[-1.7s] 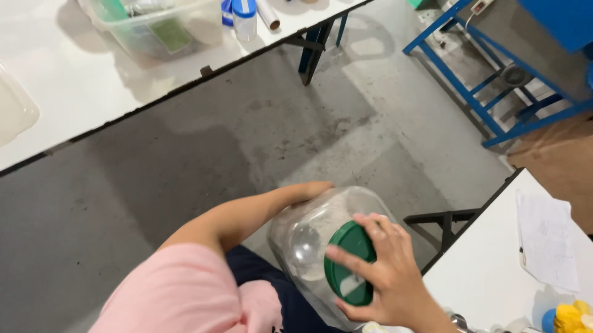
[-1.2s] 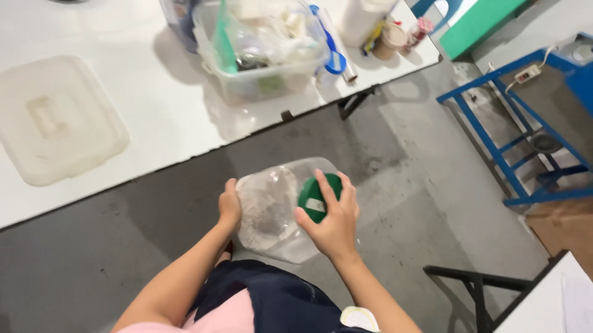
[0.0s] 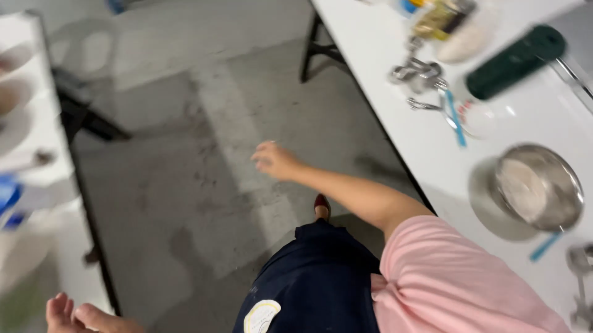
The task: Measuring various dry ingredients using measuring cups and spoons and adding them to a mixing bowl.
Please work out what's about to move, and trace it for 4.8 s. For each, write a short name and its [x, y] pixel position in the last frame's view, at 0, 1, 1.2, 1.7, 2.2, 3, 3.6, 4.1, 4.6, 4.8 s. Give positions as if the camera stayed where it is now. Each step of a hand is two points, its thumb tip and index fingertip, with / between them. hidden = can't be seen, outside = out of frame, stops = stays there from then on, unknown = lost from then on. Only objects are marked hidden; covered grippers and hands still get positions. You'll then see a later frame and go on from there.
knotted plastic bag of flour: [466, 39] [464, 41] [473, 37] [329, 41] [11, 49] outside outside outside outside outside
left hand: [81, 311]/[52, 304] [289, 107]/[277, 100] [273, 108]/[260, 101] [144, 136]/[123, 129] outside outside outside outside outside outside
right hand: [258, 166]/[254, 159] [477, 35]/[484, 39] [475, 24]/[482, 27] outside outside outside outside outside outside outside

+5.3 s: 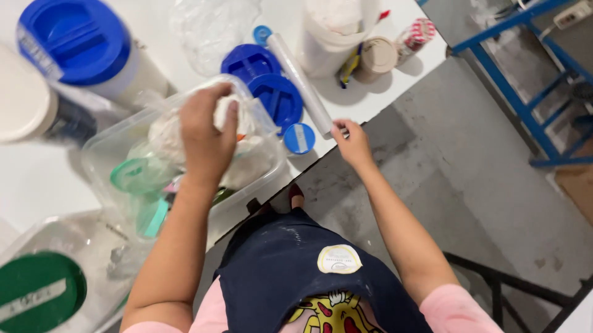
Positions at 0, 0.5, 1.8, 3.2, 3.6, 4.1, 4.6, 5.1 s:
knotted plastic bag of flour: [171, 134] [171, 134] [171, 134] [171, 134] [172, 146] [160, 147] [153, 148] hidden
round blue canister lid with tape label: [275, 102] [273, 98] [351, 4] outside stops
translucent storage box lid with handle: outside outside outside outside outside outside [41, 248] [143, 135]
left hand: [231, 107]/[227, 92] [182, 204]/[170, 190] outside outside outside [18, 328]/outside outside [39, 209]/[14, 205]
right hand: [332, 128]/[334, 122] [266, 99]/[273, 102] outside [231, 46]/[229, 40] [164, 145]/[152, 130] [152, 138]/[153, 128] [181, 84]/[178, 81] [253, 66]/[241, 54]

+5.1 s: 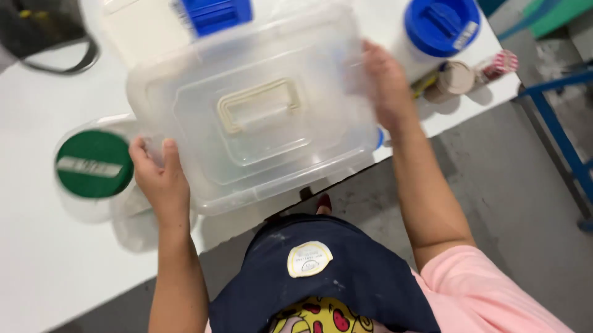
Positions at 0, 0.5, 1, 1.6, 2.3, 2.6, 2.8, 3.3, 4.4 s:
translucent storage box lid with handle: [255, 106] [263, 133] [260, 140] [277, 125] [277, 125] hidden hidden hidden hidden
left hand: [164, 148]/[142, 143] [201, 146]/[192, 147] [202, 149]/[190, 167] [334, 155]/[323, 126] [498, 319]/[523, 296] outside outside outside outside
right hand: [365, 63]/[351, 53] [329, 98]/[336, 89] [327, 107]/[333, 112] [443, 171]/[443, 164] outside outside outside outside outside

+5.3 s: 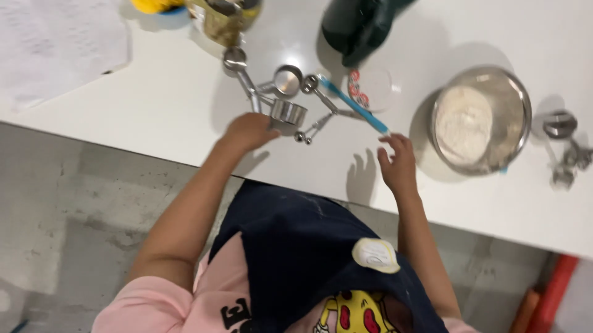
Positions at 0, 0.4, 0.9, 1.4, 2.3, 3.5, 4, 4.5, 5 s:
set of steel measuring spoons: [329, 111] [329, 111] [329, 111] [325, 126] [325, 151] [324, 146] [331, 148] [368, 232] outside
left hand: [279, 139]/[268, 133] [266, 145]/[255, 146] [286, 156]/[285, 150] [306, 160]/[309, 155] [303, 180]/[306, 173] [309, 175]/[307, 170] unknown
right hand: [380, 152]/[381, 142] [354, 153]/[353, 145] [329, 162]/[325, 156] [342, 185]/[338, 180] [332, 194]/[322, 180] [324, 166]/[323, 165] [328, 164]/[328, 159] [381, 316]/[382, 303] outside

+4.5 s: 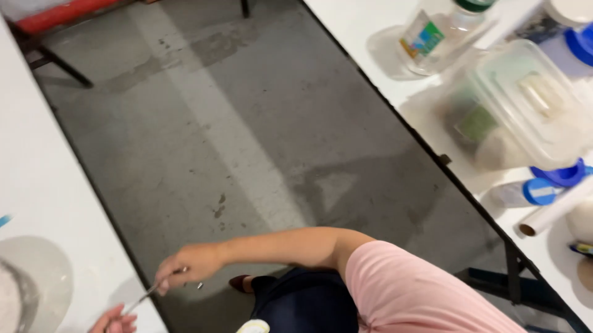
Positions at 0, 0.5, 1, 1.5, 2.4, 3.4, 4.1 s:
set of steel measuring spoons: [162, 282] [333, 179] [487, 254] [560, 304] [372, 188] [83, 266] outside
small clear jar of white powder: [514, 194] [514, 194] [514, 194] [510, 206] [366, 203] [122, 284] [91, 298]
small blue jar lid with tape strip: [539, 191] [539, 191] [539, 191] [543, 203] [373, 207] outside outside
left hand: [94, 320]/[102, 315] [297, 173]/[303, 171] [390, 192]/[390, 192] [555, 221]/[585, 198] [407, 228]/[399, 210] outside [89, 328]/outside
right hand: [168, 288]/[161, 293] [354, 182]/[355, 187] [484, 267]/[478, 275] [559, 320]/[550, 316] [367, 237]/[371, 202] [127, 295]/[80, 290] outside

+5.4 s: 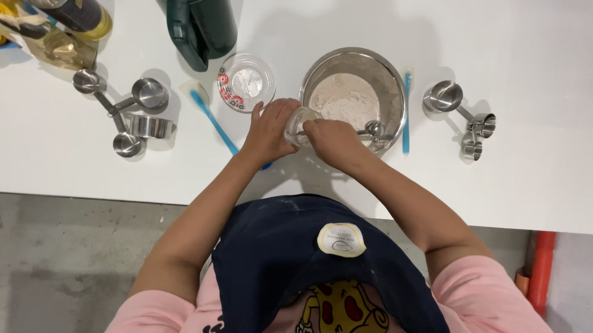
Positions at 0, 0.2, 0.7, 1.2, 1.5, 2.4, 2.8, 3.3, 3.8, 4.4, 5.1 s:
set of steel measuring spoons: [361, 132] [316, 128] [348, 138] [396, 125] [370, 105] [334, 133] [319, 141] [366, 135] [399, 114] [278, 133] [245, 154]
small clear jar of white powder: [300, 127] [303, 125] [307, 123] [290, 128] [293, 128] [312, 133] [314, 133] [310, 130] [241, 134] [197, 156] [195, 161]
left hand: [298, 147]/[297, 104] [301, 146]/[298, 103] [306, 144]/[301, 102] [292, 152]/[282, 111] [294, 152]/[285, 110] [306, 150]/[307, 110] [308, 152]/[311, 110] [307, 148]/[305, 109] [256, 158]/[232, 120] [211, 172]/[180, 143] [209, 176]/[186, 140]
right hand: [315, 134]/[315, 131] [324, 128]/[324, 128] [347, 130]/[345, 139] [379, 115]/[385, 120] [377, 112]/[380, 115] [344, 132]/[344, 134] [323, 139]/[326, 137] [371, 130]/[367, 132] [406, 127]/[407, 130] [283, 142]/[288, 143] [246, 141]/[247, 150]

